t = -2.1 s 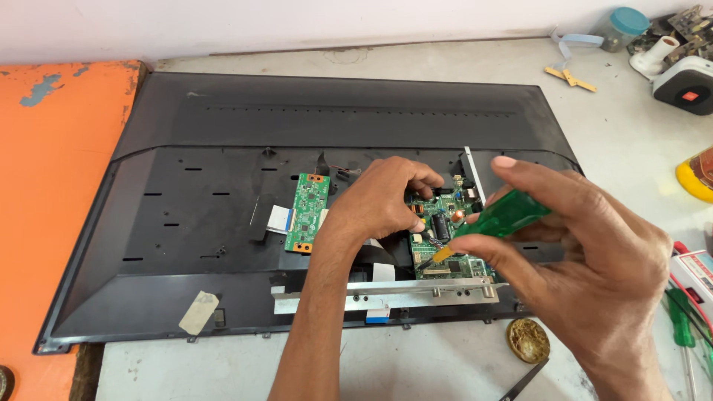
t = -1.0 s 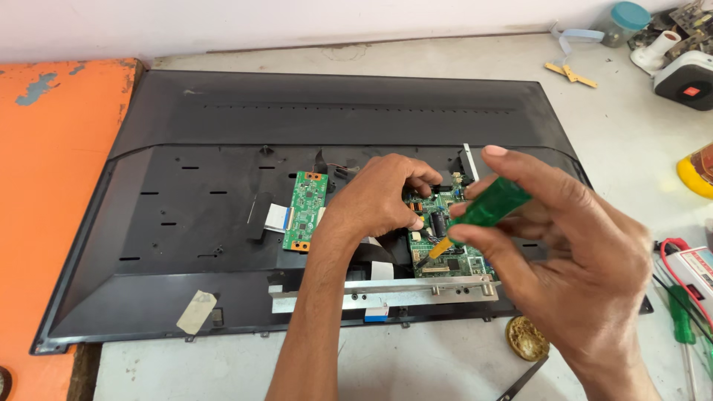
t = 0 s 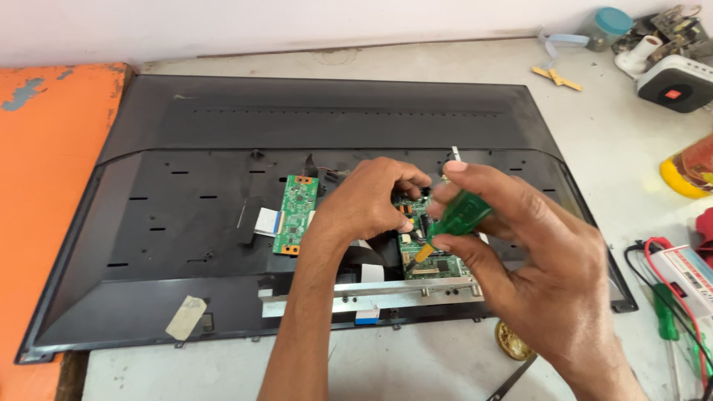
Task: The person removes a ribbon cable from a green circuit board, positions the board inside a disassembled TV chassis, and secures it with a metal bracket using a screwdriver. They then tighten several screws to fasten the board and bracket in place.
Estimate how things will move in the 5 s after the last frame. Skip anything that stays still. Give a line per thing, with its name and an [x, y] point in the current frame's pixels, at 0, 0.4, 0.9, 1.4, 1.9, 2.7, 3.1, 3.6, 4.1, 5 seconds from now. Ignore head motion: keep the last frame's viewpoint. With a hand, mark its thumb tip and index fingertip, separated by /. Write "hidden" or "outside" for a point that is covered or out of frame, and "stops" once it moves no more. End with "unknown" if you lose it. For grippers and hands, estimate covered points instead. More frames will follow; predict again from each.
green-handled screwdriver with yellow shaft sleeve: [451, 223] [504, 221] [650, 237] [614, 230] [578, 180] [709, 84] [693, 89] [679, 81] [667, 85] [684, 86]
small metal screw: hidden hidden hidden hidden hidden [453, 140] [462, 153] [460, 152] [462, 154] [466, 159]
left hand: [412, 230]/[427, 183] [404, 229]/[423, 179] [411, 224]/[421, 181] [412, 222]/[421, 175] [516, 190]/[526, 170] [447, 136]/[460, 137] [454, 151]/[464, 149] [453, 150]/[463, 151] [455, 153]/[463, 153] [458, 160]/[468, 151]
right hand: [447, 241]/[461, 168] [488, 228]/[541, 162] [630, 238]/[634, 225] [610, 235]/[615, 228] [518, 184]/[520, 186] [667, 97]/outside [669, 84]/outside [658, 86]/outside [645, 87]/outside [651, 88]/outside

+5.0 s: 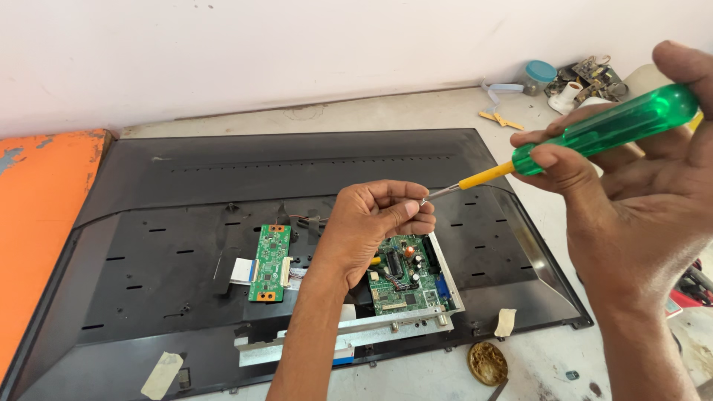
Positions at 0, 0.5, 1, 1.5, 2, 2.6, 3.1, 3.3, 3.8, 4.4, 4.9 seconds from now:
green-handled screwdriver with yellow shaft sleeve: [568, 145] [593, 229] [579, 257] [560, 255] [542, 259] [533, 261] [513, 246] [501, 244] [508, 250] [510, 250] [504, 253]
small metal screw: [423, 200] [453, 274] [466, 283] [462, 281] [458, 284] hidden hidden hidden hidden hidden hidden
left hand: [416, 202]/[424, 194] [431, 249]/[450, 237] [430, 290]/[463, 287] [435, 299]/[455, 288] stops
right hand: [547, 146]/[652, 70] [574, 217]/[585, 197] [562, 259]/[636, 184] [548, 260]/[607, 187] [529, 268]/[579, 201] [522, 274]/[567, 205] [507, 261]/[536, 185] [495, 262]/[510, 188] [493, 262]/[517, 188] [504, 267]/[526, 192] [493, 276]/[517, 200]

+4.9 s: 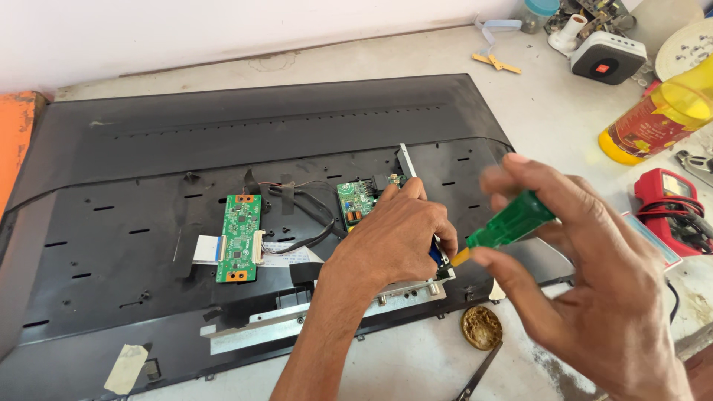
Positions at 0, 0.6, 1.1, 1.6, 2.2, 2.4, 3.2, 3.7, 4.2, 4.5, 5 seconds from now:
green-handled screwdriver with yellow shaft sleeve: [501, 227] [500, 227] [495, 224] [495, 218] [495, 223] [499, 228] [498, 229] [486, 228] outside [646, 220] [648, 226]
white tester box with red and black leads: [653, 242] [653, 242] [653, 242] [653, 242] [653, 242] [653, 242] [653, 242] [653, 242] [653, 242] [625, 230] [634, 235]
left hand: [423, 273]/[445, 260] [423, 275]/[446, 259] [420, 271]/[443, 258] [423, 274]/[445, 260] [422, 270]/[444, 258] [423, 270]/[442, 256] [420, 271]/[445, 258] [418, 270]/[444, 253] [414, 266]/[452, 257] [417, 262]/[452, 258] [410, 257]/[449, 257]
right hand: [488, 254]/[520, 161] [490, 241]/[510, 154] [485, 245]/[506, 153] [486, 238]/[510, 150] [480, 247]/[505, 161] [472, 244]/[507, 159] [480, 241]/[502, 159] [475, 247]/[505, 163] outside [609, 233]/[647, 194] [627, 243]/[651, 214]

